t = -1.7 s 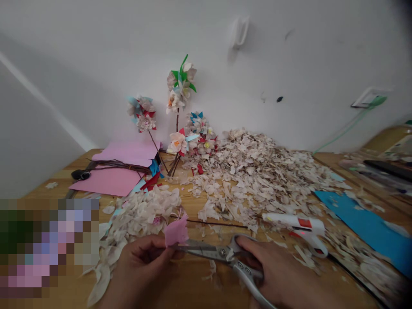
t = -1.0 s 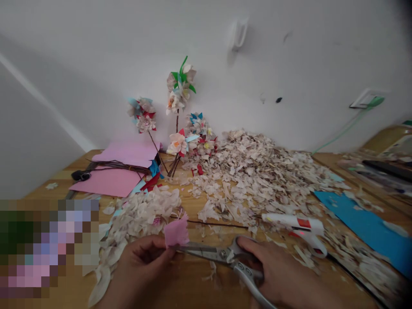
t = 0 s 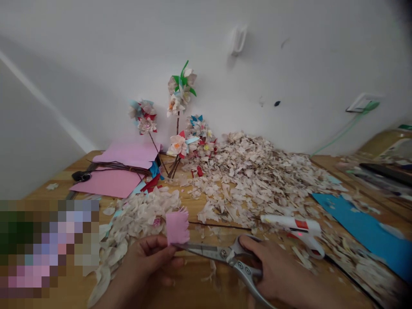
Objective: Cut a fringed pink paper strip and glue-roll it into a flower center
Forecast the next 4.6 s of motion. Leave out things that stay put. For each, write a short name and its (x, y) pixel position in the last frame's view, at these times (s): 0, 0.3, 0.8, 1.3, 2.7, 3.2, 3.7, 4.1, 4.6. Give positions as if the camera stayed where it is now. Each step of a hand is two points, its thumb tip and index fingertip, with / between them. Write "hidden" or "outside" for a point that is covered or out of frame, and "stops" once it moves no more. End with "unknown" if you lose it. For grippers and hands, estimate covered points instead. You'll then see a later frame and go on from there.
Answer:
fringed pink paper strip: (178, 227) (177, 226) (163, 215) (155, 208) (144, 208) (169, 230) (171, 228) (171, 229) (162, 225)
silver scissors: (228, 255) (228, 255) (235, 246) (223, 247) (220, 246) (220, 246) (220, 246) (221, 248) (244, 258)
left hand: (182, 246)/(176, 248) (182, 246)/(175, 248) (172, 235)/(163, 237) (163, 227)/(162, 225) (155, 226)/(147, 226) (173, 242)/(170, 250) (176, 245)/(177, 249) (177, 245)/(175, 252) (171, 248)/(170, 247)
right hand: (247, 297)/(244, 264) (245, 302)/(245, 266) (251, 284)/(250, 256) (244, 270)/(240, 253) unknown

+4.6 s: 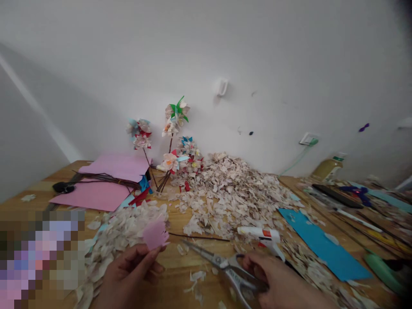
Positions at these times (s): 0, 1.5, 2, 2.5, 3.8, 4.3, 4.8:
fringed pink paper strip: (155, 233) (150, 232) (175, 252) hidden (180, 264) stops
silver scissors: (223, 264) (208, 246) (201, 238) stops
white flower with pink center on a brown stem: (149, 228) (149, 228) (162, 221) (159, 206) (153, 215) (163, 199) (171, 179)
left hand: (164, 252)/(161, 254) (158, 246)/(158, 253) (175, 267)/(171, 281) unknown
right hand: (262, 296)/(249, 281) (239, 272)/(227, 259) (214, 231)/(206, 231) (208, 219)/(203, 220) (198, 234)/(196, 241) (199, 229)/(196, 233) (205, 222)/(202, 223)

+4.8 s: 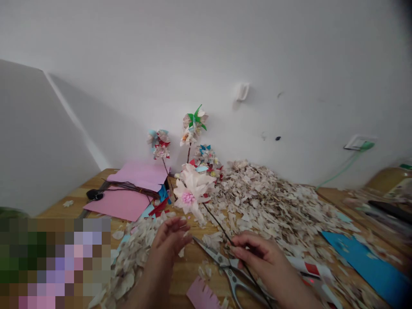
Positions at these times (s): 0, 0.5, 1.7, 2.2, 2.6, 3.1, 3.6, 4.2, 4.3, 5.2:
white flower with pink center on a brown stem: (192, 193) (174, 211) (172, 221) (177, 213) (181, 225) (182, 222) (180, 228) (179, 234) stops
left hand: (183, 230)/(180, 221) (157, 203)/(176, 202) (157, 202)/(156, 195) (155, 203)/(160, 202) (154, 210)/(155, 204) (163, 204)/(161, 201) (162, 207)/(160, 196) (173, 210)/(158, 197) (174, 210)/(158, 197) (175, 210)/(162, 196)
right hand: (232, 246)/(228, 247) (231, 252)/(225, 256) (232, 256)/(226, 263) (233, 251)/(227, 256) (234, 240)/(231, 249) (233, 238)/(230, 243) (230, 241)/(228, 247) (230, 244)/(226, 247) stops

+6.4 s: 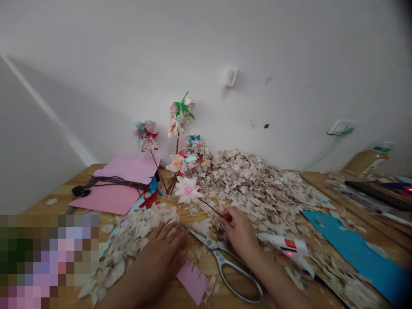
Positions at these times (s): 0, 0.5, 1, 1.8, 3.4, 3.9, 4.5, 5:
fringed pink paper strip: (193, 282) (193, 282) (193, 282) (193, 282) (201, 284) (201, 282) (200, 278) (208, 289)
silver scissors: (215, 246) (215, 246) (215, 246) (206, 239) stops
white flower with pink center on a brown stem: (188, 191) (174, 216) (177, 208) stops
white hot glue gun: (288, 245) (288, 245) (288, 245) (288, 245) (288, 245) (288, 245) (298, 247) (280, 235)
left hand: (183, 252)/(192, 232) (152, 239)/(151, 246) (165, 262)/(174, 260) (177, 271)/(183, 269) (186, 287)/(199, 288) (186, 288)/(198, 287) (187, 284)/(196, 287) (215, 247)/(215, 240)
right hand: (225, 219)/(221, 220) (220, 226)/(215, 227) (228, 238)/(223, 228) (235, 256)/(224, 248) (248, 281)/(246, 295) (305, 270)/(307, 252) (288, 258)/(288, 257) (266, 250)/(277, 264)

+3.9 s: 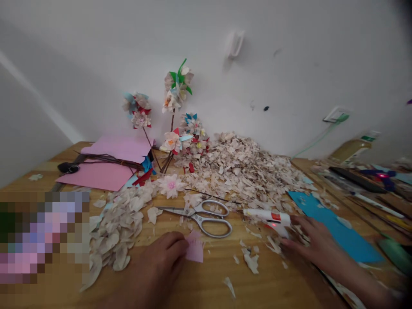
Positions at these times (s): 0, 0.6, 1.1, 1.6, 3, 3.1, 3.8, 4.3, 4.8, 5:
fringed pink paper strip: (193, 247) (192, 244) (200, 250) (200, 250) (200, 250) (200, 250) (189, 245) (185, 242) stops
white hot glue gun: (273, 219) (283, 219) (269, 209) (267, 208) (311, 194) (319, 196) (230, 262) (213, 250) (207, 247) (210, 246)
left hand: (179, 253)/(190, 252) (179, 250)/(188, 252) (207, 218)/(207, 212) (212, 211)/(214, 214) (243, 259)/(247, 251) (228, 251)/(238, 246) (165, 257)/(178, 259) (164, 257)/(179, 255) (161, 257)/(178, 249) (159, 256)/(178, 249)
right hand: (285, 238)/(288, 224) (273, 228)/(272, 227) (254, 221)/(262, 233) (254, 220)/(261, 231) (286, 202)/(285, 205) (288, 206)/(290, 214) (219, 282)/(205, 266) (203, 267)/(195, 255) (200, 264)/(192, 256) (204, 263)/(201, 260)

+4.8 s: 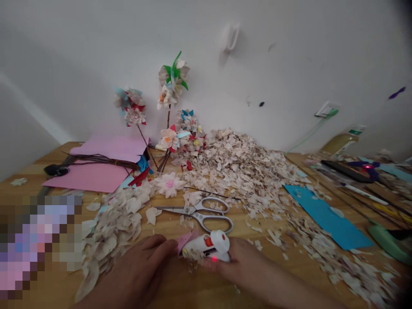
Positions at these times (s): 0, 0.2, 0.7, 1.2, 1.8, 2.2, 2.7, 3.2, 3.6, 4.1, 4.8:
fringed pink paper strip: (185, 241) (186, 242) (190, 244) (186, 243) (189, 245) (190, 245) (187, 244) (189, 245) stops
white hot glue gun: (210, 245) (213, 244) (228, 242) (213, 244) (226, 241) (232, 242) (212, 246) (233, 241) (286, 221) (280, 218) (274, 214)
right hand: (204, 264)/(195, 256) (208, 262)/(204, 259) (221, 256)/(222, 258) (207, 263)/(195, 252) (219, 255)/(220, 257) (224, 257)/(225, 260) (207, 264)/(203, 262) (225, 255)/(227, 258) (271, 234)/(275, 243) unknown

